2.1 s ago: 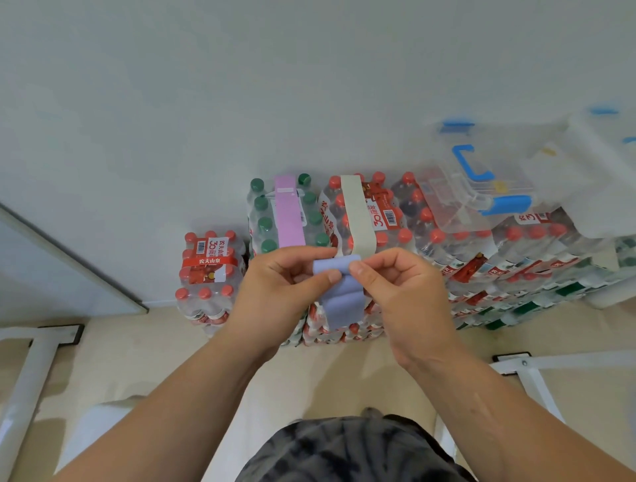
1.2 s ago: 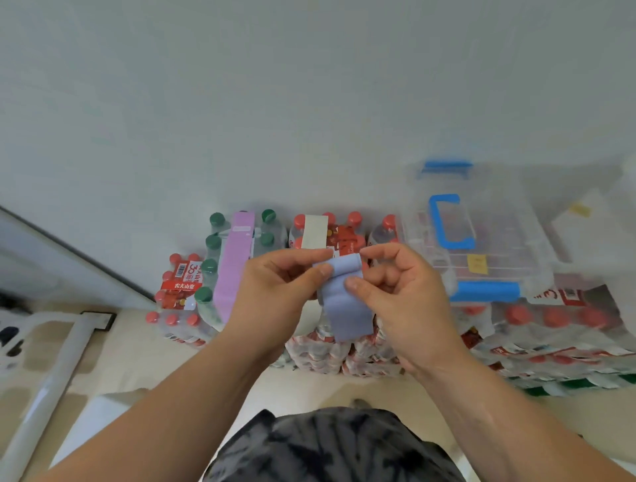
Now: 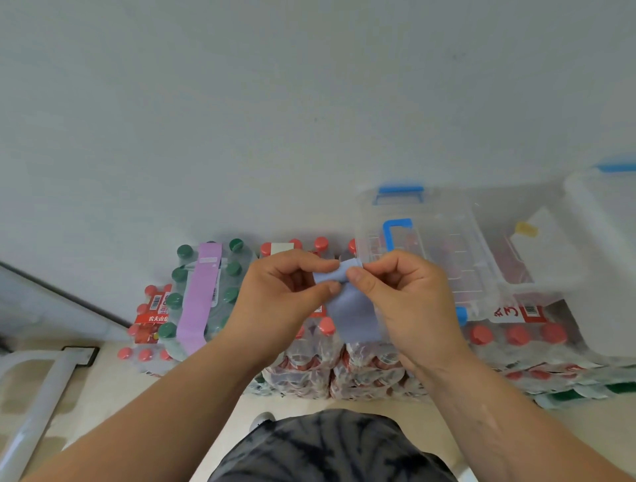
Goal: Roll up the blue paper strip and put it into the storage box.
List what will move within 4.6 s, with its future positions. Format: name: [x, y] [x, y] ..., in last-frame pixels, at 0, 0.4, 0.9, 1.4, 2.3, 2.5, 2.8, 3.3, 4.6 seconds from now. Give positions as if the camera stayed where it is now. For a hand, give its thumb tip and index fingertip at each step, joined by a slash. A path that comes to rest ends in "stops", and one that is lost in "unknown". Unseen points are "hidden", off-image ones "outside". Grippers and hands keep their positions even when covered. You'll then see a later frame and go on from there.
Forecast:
blue paper strip: [350, 300] [344, 304] [343, 306] [347, 304] [351, 287] [349, 282] [347, 277] [346, 276] [251, 287]
left hand: [336, 284]/[340, 266] [333, 276]/[338, 261] [337, 277]/[337, 260] [337, 273]/[339, 259] [337, 264]/[338, 249] [335, 269]/[340, 250] [337, 263]/[341, 250] [335, 274]/[338, 256] [246, 314]/[275, 261]
right hand: [350, 269]/[357, 275] [357, 263]/[361, 271] [361, 271]/[364, 277] [364, 269]/[369, 275] [362, 265]/[373, 270] [362, 262]/[369, 269] [361, 268]/[369, 270] [361, 270]/[366, 273] [262, 264]/[283, 249]

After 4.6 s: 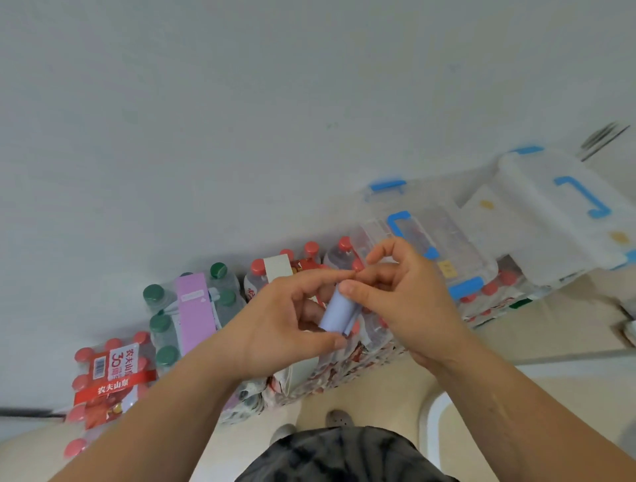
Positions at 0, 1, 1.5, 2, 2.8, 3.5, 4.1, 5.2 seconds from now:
blue paper strip: [340, 312] [330, 295] [328, 291] [332, 289] [411, 267] [566, 198] outside [624, 229]
left hand: [347, 341]/[360, 278] [342, 325]/[334, 269] [344, 311]/[335, 272] [336, 315]/[334, 272] [418, 295]/[415, 222] [577, 212]/[576, 177] [623, 219]/outside [627, 277]/[624, 245]
right hand: [341, 285]/[361, 264] [341, 295]/[340, 264] [337, 285]/[339, 264] [346, 281]/[349, 254] [411, 266]/[438, 236] [573, 195]/[581, 193] outside outside

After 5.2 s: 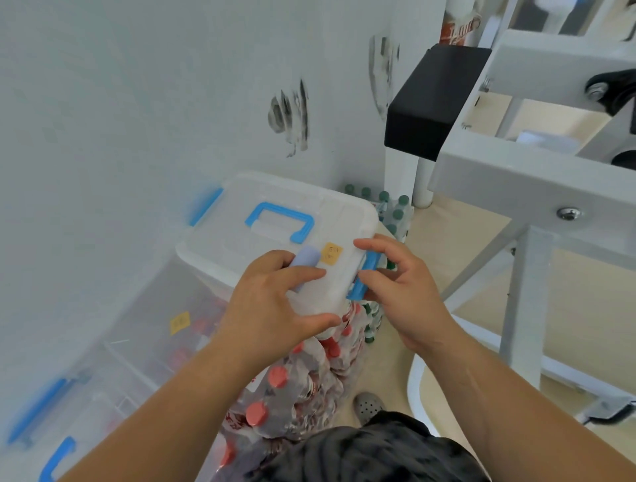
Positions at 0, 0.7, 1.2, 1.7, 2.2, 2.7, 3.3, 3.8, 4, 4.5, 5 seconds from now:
blue paper strip: [304, 259] [195, 238] [196, 207] [208, 206] [219, 205] [318, 273] [328, 268] [316, 247] [316, 242] [296, 255] [154, 328]
white box lid with blue handle: [278, 232] [278, 232] [278, 232] [278, 232] [278, 232] [278, 232] [288, 232] [284, 222] [283, 217] [250, 218] [161, 368]
left hand: [338, 323]/[321, 272] [221, 256]/[215, 240] [216, 221]/[213, 210] [219, 213]/[224, 208] [235, 219]/[234, 209] [346, 330]/[335, 291] [334, 316]/[328, 293] [328, 295]/[322, 275] [326, 293]/[322, 273] [320, 318]/[309, 290] [216, 398]/[188, 344]
right hand: [361, 273]/[355, 242] [245, 245]/[244, 211] [226, 278]/[227, 230] [229, 277]/[229, 230] [229, 270]/[232, 225] [377, 273]/[382, 255] [362, 288]/[362, 283] [358, 290]/[361, 276] [380, 265]/[385, 243] [334, 253]/[362, 200] [250, 324]/[233, 287]

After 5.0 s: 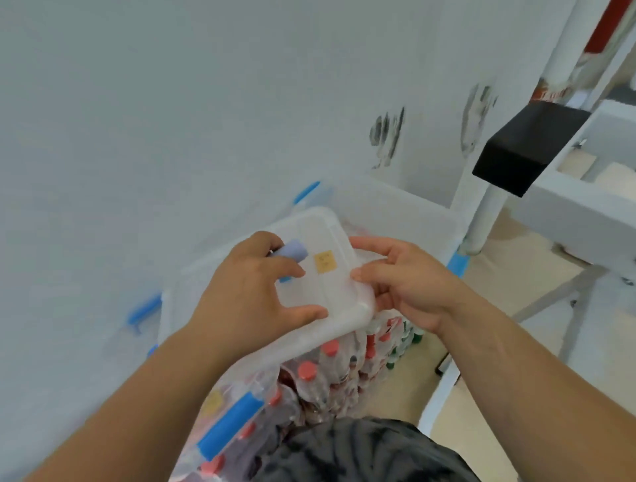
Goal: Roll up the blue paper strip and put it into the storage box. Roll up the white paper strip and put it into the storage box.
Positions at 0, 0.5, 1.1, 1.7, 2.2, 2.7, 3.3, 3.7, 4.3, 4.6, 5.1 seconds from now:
blue paper strip: [289, 253] [234, 275] [329, 191] [335, 205] [327, 251] [317, 254] [318, 256] [319, 253] hidden hidden hidden
white box lid with blue handle: [268, 293] [228, 321] [227, 318] [227, 318] [227, 318] [227, 318] [227, 318] [227, 318] [227, 318] [224, 324] [212, 328]
left hand: [325, 316]/[304, 276] [258, 297]/[252, 287] [332, 198]/[317, 182] [333, 206]/[316, 193] [333, 245]/[307, 224] [331, 242]/[304, 221] [330, 242]/[302, 218] [330, 238]/[301, 212] [245, 279]/[218, 254] [186, 332]/[155, 315] [160, 364]/[122, 328]
right hand: [352, 276]/[342, 245] [295, 268]/[293, 256] [336, 193]/[333, 197] [332, 201]/[336, 199] [321, 251]/[331, 250] [316, 255]/[323, 255] [321, 257]/[321, 252] [318, 247]/[323, 241] [251, 242]/[258, 233] [236, 291]/[248, 262] [222, 295]/[250, 262]

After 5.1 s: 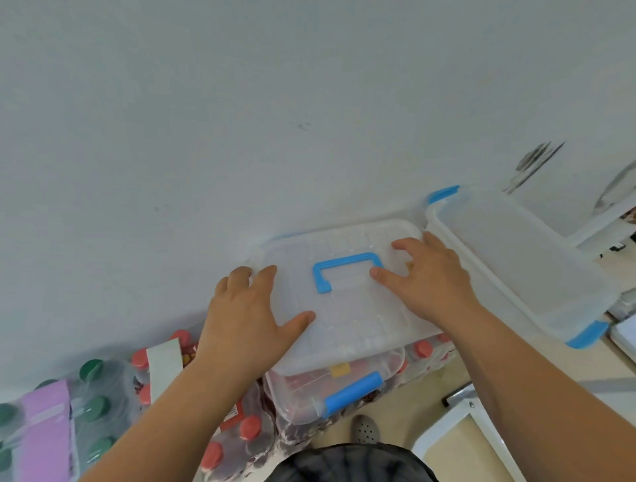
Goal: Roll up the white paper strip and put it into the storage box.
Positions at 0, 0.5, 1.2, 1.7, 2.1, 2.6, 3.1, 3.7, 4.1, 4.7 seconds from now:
white box lid with blue handle: [348, 293] [469, 270] [508, 251] [511, 248] [505, 251] [503, 252] [510, 253] stops
left hand: [312, 310]/[270, 263] [409, 267]/[394, 238] [496, 249]/[487, 207] [572, 287]/[564, 233] [573, 329]/[574, 274] [577, 327]/[573, 272] [607, 312]/[583, 261] [481, 217]/[461, 183] [479, 217]/[469, 201] [459, 202]/[457, 185]
right hand: [370, 267]/[392, 244] [510, 261]/[540, 245] [557, 293]/[585, 280] [578, 302]/[591, 291] [579, 307]/[599, 312] [598, 319]/[613, 303] [616, 300]/outside [487, 237]/[490, 210] [485, 238]/[489, 211] [475, 217]/[477, 199]

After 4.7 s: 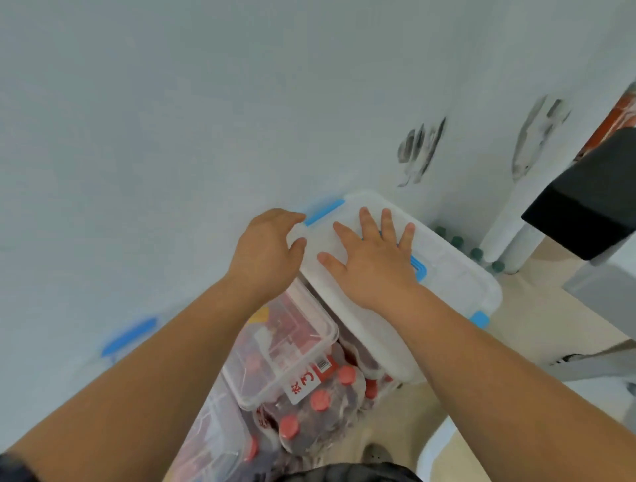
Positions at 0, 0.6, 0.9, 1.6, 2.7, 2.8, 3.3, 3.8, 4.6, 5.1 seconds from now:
left hand: [300, 237]/[300, 215] [38, 438]/[35, 414] outside outside outside outside outside outside outside outside
right hand: [321, 250]/[338, 220] [50, 446]/[80, 387] outside [35, 478]/[53, 452] outside outside outside outside outside outside

